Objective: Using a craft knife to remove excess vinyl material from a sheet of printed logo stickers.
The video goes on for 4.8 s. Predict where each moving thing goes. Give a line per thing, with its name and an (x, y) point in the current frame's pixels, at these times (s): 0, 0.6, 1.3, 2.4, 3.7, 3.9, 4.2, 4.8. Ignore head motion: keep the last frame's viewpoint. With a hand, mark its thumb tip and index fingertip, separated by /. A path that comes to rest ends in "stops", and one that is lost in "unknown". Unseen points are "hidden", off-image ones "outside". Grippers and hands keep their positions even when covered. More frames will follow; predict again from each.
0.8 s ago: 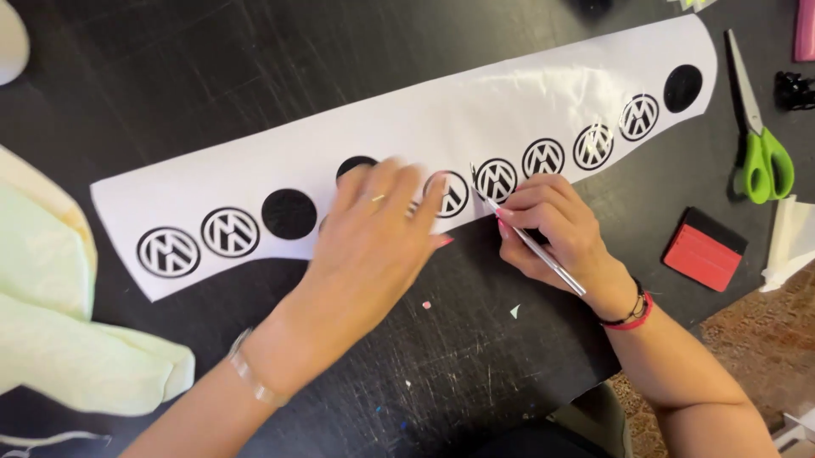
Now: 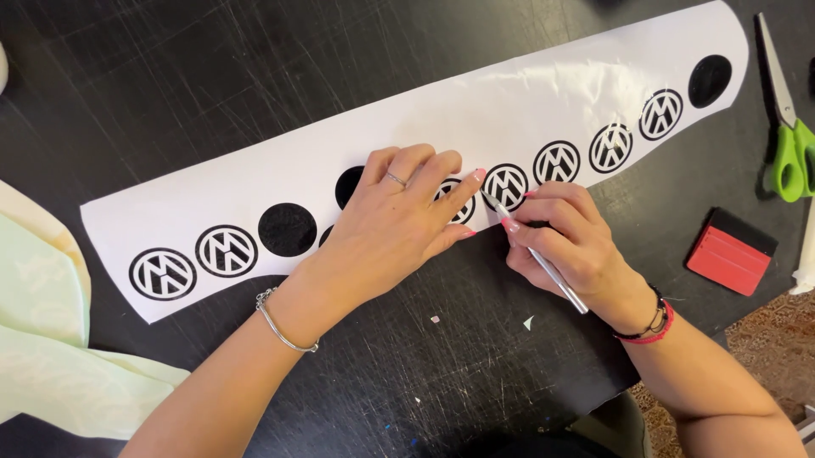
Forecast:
silver craft knife: (536, 253) (535, 253) (540, 245) (547, 215) (551, 220) (556, 221) (576, 212) (570, 214)
left hand: (470, 233)/(475, 177) (470, 230)/(471, 177) (470, 232)/(477, 179) (452, 235)/(434, 192) (471, 237)/(440, 183) (470, 235)/(433, 196) (478, 247)/(442, 197) (472, 229)/(450, 189)
right hand: (513, 222)/(517, 232) (514, 219)/(513, 227) (515, 213)/(511, 220) (511, 214)/(508, 212) (512, 220)/(509, 210) (516, 219)/(514, 214) (537, 210)/(532, 206) (534, 211)/(528, 207)

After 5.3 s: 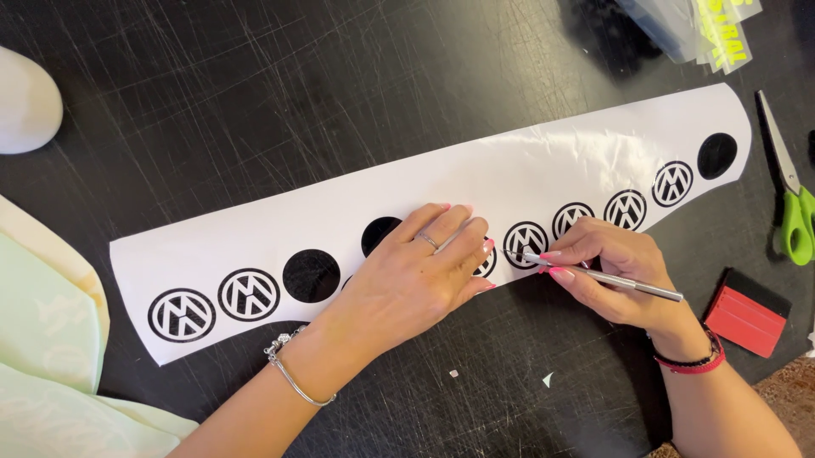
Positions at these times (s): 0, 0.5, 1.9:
silver craft knife: (592, 274) (590, 273) (589, 252)
left hand: (496, 277)/(481, 245) (494, 279)/(475, 247) (508, 300)/(493, 246)
right hand: (554, 268)/(549, 264) (553, 267)/(548, 263) (568, 245)/(556, 215)

